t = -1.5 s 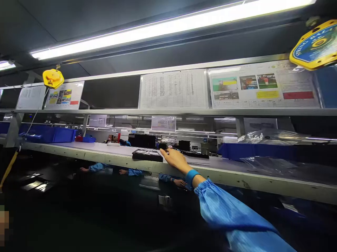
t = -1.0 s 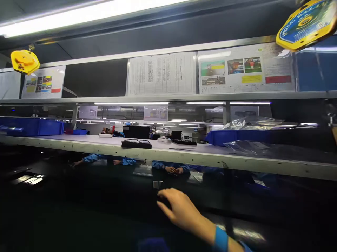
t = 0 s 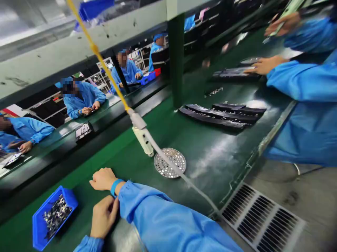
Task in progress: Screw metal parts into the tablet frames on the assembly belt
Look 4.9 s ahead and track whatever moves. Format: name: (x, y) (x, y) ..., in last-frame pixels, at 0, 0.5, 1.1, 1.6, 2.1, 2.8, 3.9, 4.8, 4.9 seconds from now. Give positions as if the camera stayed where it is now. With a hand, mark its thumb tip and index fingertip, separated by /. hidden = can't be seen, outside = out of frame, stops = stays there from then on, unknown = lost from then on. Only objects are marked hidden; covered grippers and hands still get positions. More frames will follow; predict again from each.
round perforated screw tray: (170, 162) (170, 162) (170, 162) (170, 162) (164, 198) (132, 212) stops
left hand: (117, 198)/(114, 210) (111, 197)/(107, 209) (117, 195)/(114, 210) (125, 210)/(127, 225) (135, 224)/(134, 238) (137, 223)/(136, 235) stops
right hand: (90, 179)/(94, 172) (86, 177)/(92, 178) (92, 174)/(93, 179) (134, 184)/(139, 184) (169, 200)/(162, 169) (167, 233)/(154, 190) (172, 239)/(157, 197) outside/(149, 200) (165, 248)/(150, 200)

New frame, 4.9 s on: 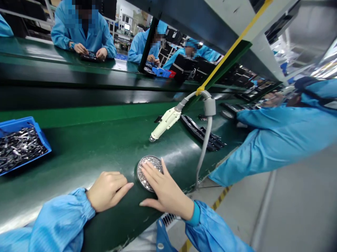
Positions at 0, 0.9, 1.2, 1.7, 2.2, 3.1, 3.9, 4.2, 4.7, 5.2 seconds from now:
round perforated screw tray: (151, 173) (151, 173) (151, 173) (151, 173) (153, 174) (156, 178) (158, 184) (160, 180) (164, 175) (160, 171)
left hand: (132, 183)/(122, 193) (132, 184)/(122, 193) (133, 183)/(123, 192) (133, 184)/(123, 193) (132, 183)/(122, 191) (153, 175)/(153, 160) (145, 166)/(147, 155) (150, 170)/(150, 157) (155, 171)/(156, 156) (138, 153)/(143, 150)
right hand: (141, 207)/(141, 170) (145, 199)/(146, 169) (146, 210)/(144, 177) (150, 192)/(152, 170) (147, 199)/(153, 160) (140, 193)/(151, 154) (144, 198)/(156, 157) (145, 199)/(159, 159) (142, 192)/(156, 157) (151, 197)/(158, 172)

